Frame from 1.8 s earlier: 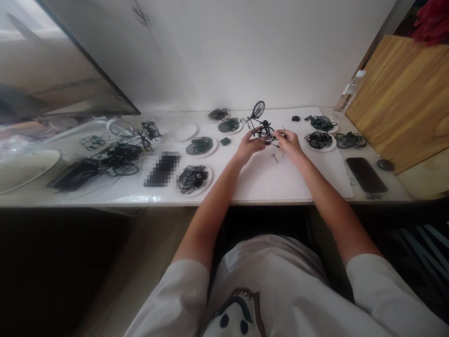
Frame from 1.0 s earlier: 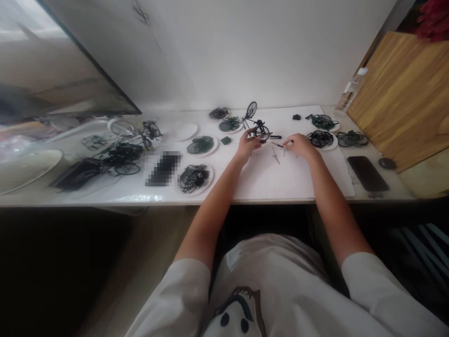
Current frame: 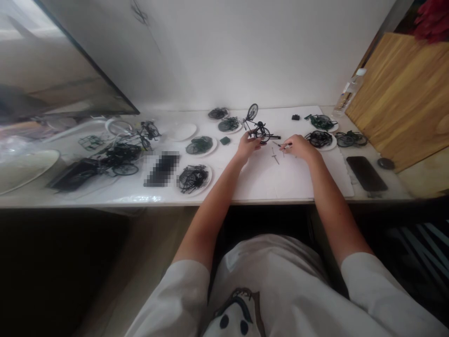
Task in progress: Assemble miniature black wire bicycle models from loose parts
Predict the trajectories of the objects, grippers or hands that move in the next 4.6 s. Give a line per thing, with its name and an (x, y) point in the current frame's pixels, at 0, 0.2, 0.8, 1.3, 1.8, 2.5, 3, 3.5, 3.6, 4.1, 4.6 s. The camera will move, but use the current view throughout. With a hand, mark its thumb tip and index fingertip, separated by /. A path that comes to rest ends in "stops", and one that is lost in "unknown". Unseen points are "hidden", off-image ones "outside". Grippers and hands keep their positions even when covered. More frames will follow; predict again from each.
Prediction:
miniature black bicycle model: (256, 125) (257, 126) (257, 126) (257, 126) (257, 127) (258, 128) (257, 128) (256, 128) (256, 128) (246, 124) (251, 125)
small black-handled screwdriver: (288, 144) (288, 145) (289, 145) (291, 145) (290, 146) (280, 144) (278, 146) (276, 151) (276, 151) (274, 152) (276, 146)
left hand: (263, 137)/(257, 132) (263, 138)/(257, 132) (264, 138)/(258, 132) (264, 138)/(258, 132) (264, 138)/(258, 133) (264, 139)/(259, 133) (263, 138)/(258, 132) (264, 138)/(258, 133) (264, 138)/(258, 134) (255, 132)/(249, 128) (258, 134)/(252, 129)
right hand: (284, 152)/(281, 150) (285, 152)/(282, 151) (285, 152)/(284, 151) (288, 152)/(286, 151) (286, 152)/(285, 151) (275, 147)/(274, 149) (270, 152)/(271, 151) (270, 161)/(268, 155) (270, 161)/(268, 156) (268, 161)/(267, 158) (267, 148)/(272, 152)

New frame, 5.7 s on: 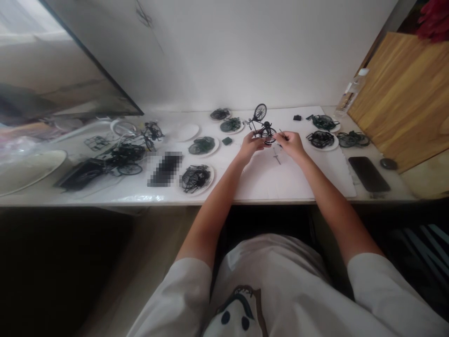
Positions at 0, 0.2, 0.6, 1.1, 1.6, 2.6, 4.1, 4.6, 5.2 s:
small black-handled screwdriver: (283, 135) (283, 135) (282, 136) (283, 135) (283, 135) (287, 142) hidden (282, 146) (288, 134)
right hand: (273, 133)/(279, 141) (272, 133)/(279, 142) (272, 136)/(275, 140) (274, 136)/(275, 138) (274, 139)/(273, 138) (280, 148)/(281, 148) unknown

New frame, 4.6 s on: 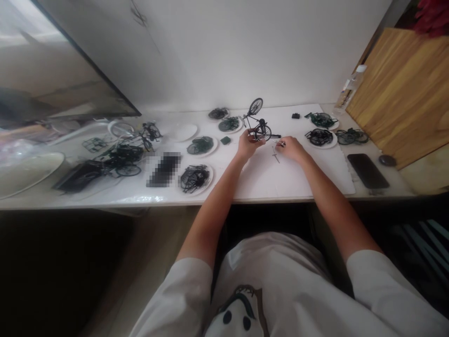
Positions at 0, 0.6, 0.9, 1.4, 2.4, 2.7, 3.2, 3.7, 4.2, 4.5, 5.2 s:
small black-handled screwdriver: (281, 144) (287, 132) (280, 134) (279, 137) (281, 137) (282, 138) (282, 138) (281, 137) (280, 138) (279, 137) (275, 139)
right hand: (277, 148)/(277, 148) (280, 134)/(280, 136) (272, 136)/(274, 138) (272, 138)/(272, 139) (270, 138)/(273, 138) (269, 138)/(273, 139) (268, 138)/(272, 139) (271, 140)/(273, 141) (270, 141)/(271, 141) (271, 138)/(272, 141) (269, 138)/(269, 139)

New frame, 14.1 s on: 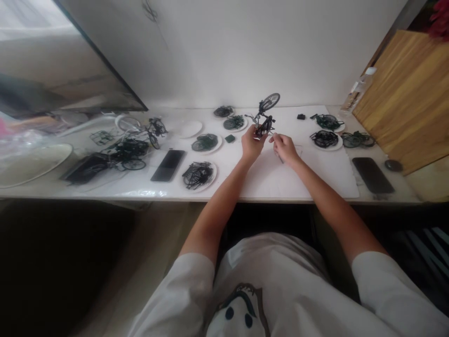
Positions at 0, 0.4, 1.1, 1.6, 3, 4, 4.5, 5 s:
miniature black bicycle model: (265, 118) (263, 119) (265, 121) (261, 120) (266, 129) (268, 121) (274, 126) (277, 129)
small black-handled screwdriver: (272, 135) (273, 135) (275, 138) (276, 135) hidden (286, 131) stops
left hand: (266, 135)/(262, 129) (266, 136)/(261, 129) (266, 137)/(261, 131) (268, 135)/(262, 130) (270, 133)/(265, 139) (269, 135)/(267, 132) (274, 140)/(272, 137) (276, 144)/(272, 142)
right hand: (270, 129)/(272, 142) (273, 139)/(271, 141) (272, 128)/(270, 143) (278, 127)/(276, 139) (269, 146)/(268, 131) (276, 131)/(281, 126) (277, 133)/(281, 122) (277, 135)/(278, 126)

